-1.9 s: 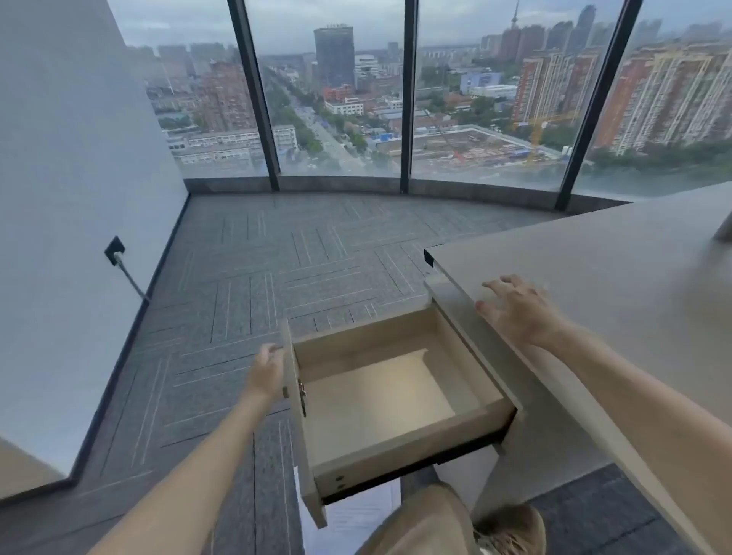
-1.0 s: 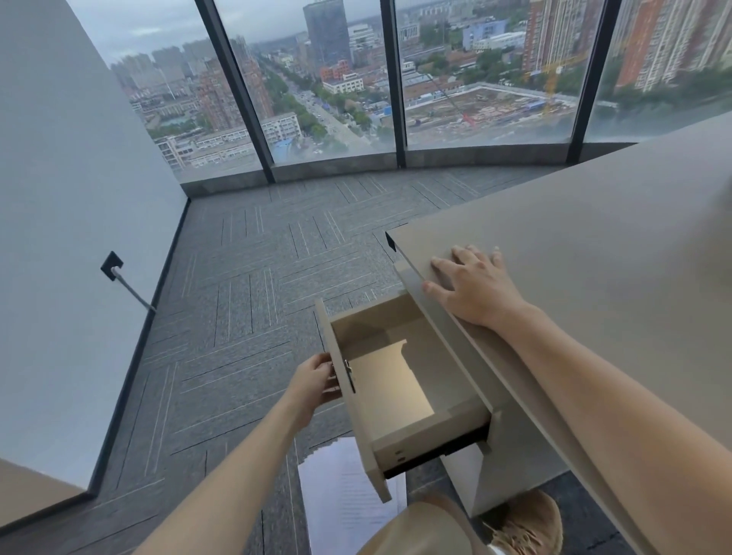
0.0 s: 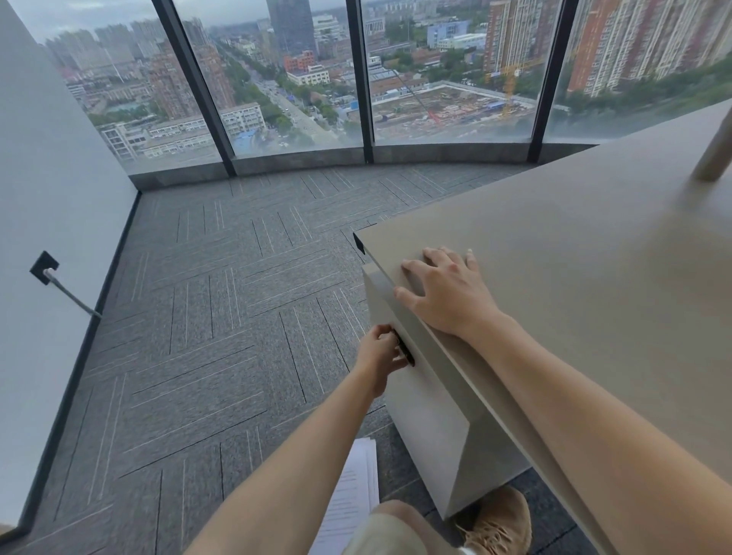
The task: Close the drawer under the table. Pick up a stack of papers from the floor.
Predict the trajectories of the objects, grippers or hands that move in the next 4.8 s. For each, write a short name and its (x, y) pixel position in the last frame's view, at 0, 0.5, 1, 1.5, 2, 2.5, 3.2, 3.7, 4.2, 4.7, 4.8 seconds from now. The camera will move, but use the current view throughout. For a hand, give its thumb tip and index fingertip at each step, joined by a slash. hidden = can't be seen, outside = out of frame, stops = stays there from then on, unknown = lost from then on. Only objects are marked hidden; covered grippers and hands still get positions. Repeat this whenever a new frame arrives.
stack of printed white papers: (352, 494) (352, 494) (352, 494) (352, 494) (352, 494) (352, 494) (352, 494) (352, 494) (307, 482) stops
left hand: (395, 341)/(403, 332) (395, 340)/(400, 350) (393, 344)/(394, 349) (383, 328)/(390, 340) (282, 374)/(268, 387) (162, 465)/(159, 472) (239, 468)/(240, 468) (274, 509)/(271, 513) (288, 522)/(274, 510) (295, 516)/(283, 505) (300, 519)/(286, 503)
right hand: (397, 287)/(403, 264) (398, 288)/(404, 266) (398, 287)/(406, 266) (397, 290)/(405, 267) (343, 372)/(361, 331) (237, 464)/(265, 396) (288, 434)/(302, 421) (335, 481)/(344, 475) (340, 485)/(360, 464) (343, 490)/(358, 466) (341, 493)/(355, 470)

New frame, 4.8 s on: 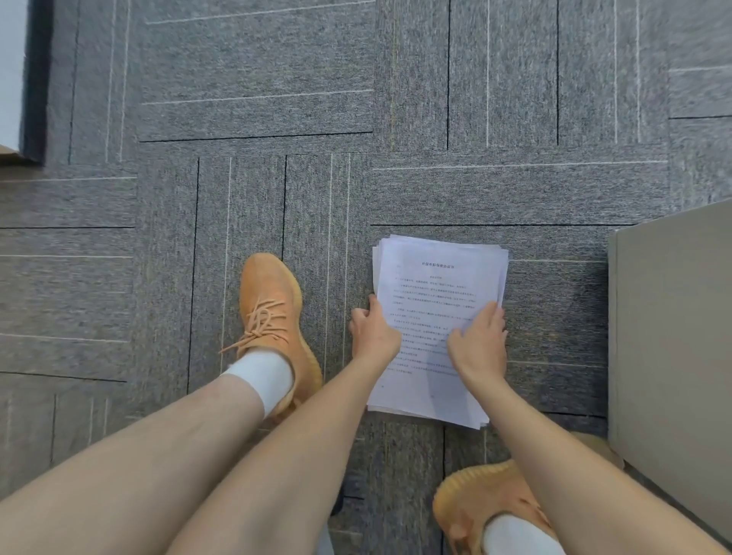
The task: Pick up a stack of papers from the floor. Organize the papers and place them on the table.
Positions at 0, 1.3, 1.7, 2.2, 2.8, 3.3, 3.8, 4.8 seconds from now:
stack of printed white papers: (435, 330) (437, 342) (429, 308) hidden hidden hidden hidden hidden
left hand: (387, 330)/(370, 293) (396, 340)/(398, 313) (369, 306)/(382, 274) unknown
right hand: (463, 331)/(496, 305) (484, 334)/(493, 320) (488, 298)/(491, 284) unknown

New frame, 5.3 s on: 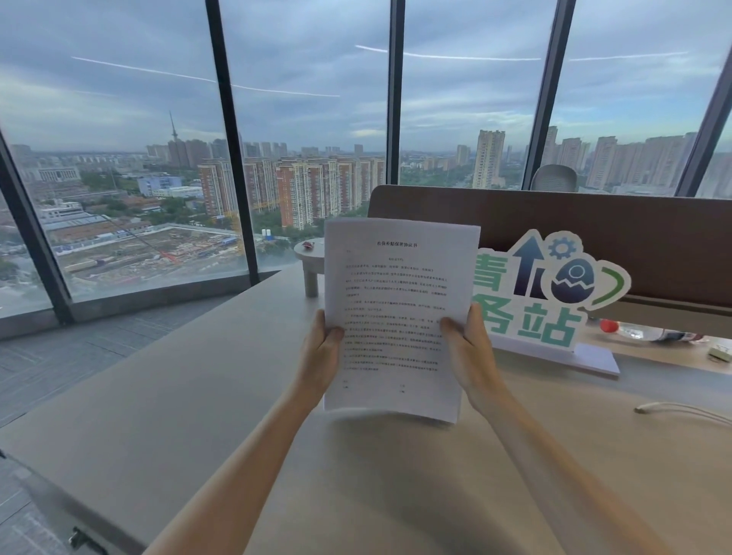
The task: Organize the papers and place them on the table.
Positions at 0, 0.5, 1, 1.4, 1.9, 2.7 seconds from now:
stack of printed white papers: (398, 318) (388, 317) (348, 330) (316, 349) (297, 342) (291, 331)
left hand: (336, 334)/(345, 323) (331, 353)/(341, 337) (291, 343)/(299, 332) (263, 346)/(268, 335) (251, 332)/(259, 331) (248, 319)/(255, 316)
right hand: (444, 322)/(444, 307) (433, 333)/(438, 322) (398, 330)/(386, 314) (361, 342)/(350, 334) (340, 335)/(334, 340) (326, 328)/(333, 328)

